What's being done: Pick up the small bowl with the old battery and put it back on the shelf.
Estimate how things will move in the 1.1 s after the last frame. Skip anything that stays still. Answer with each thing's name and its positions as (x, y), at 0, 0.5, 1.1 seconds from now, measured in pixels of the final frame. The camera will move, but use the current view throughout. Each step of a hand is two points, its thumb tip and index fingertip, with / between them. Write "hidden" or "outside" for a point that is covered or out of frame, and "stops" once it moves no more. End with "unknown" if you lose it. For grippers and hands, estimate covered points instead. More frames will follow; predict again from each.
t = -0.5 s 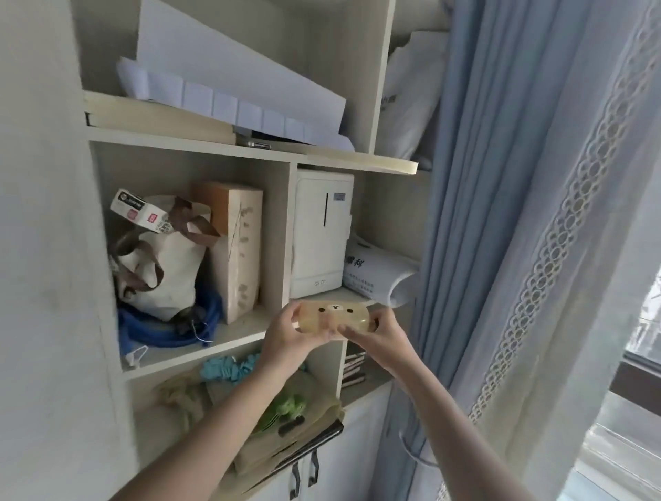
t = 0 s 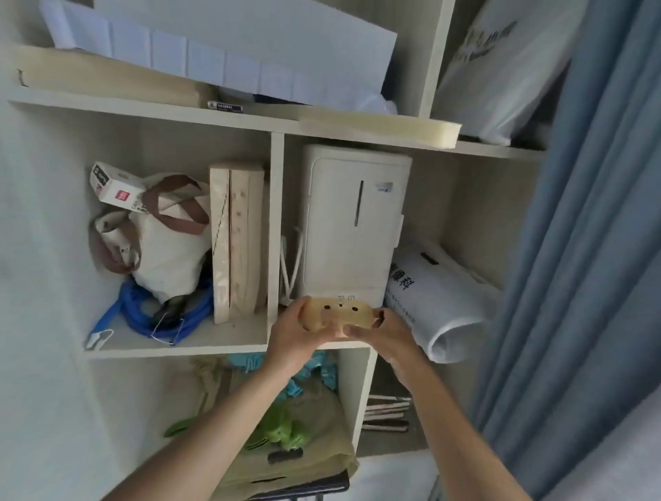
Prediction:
right hand: (344, 335)/(362, 321) (338, 328)/(359, 314) (340, 336)/(362, 301)

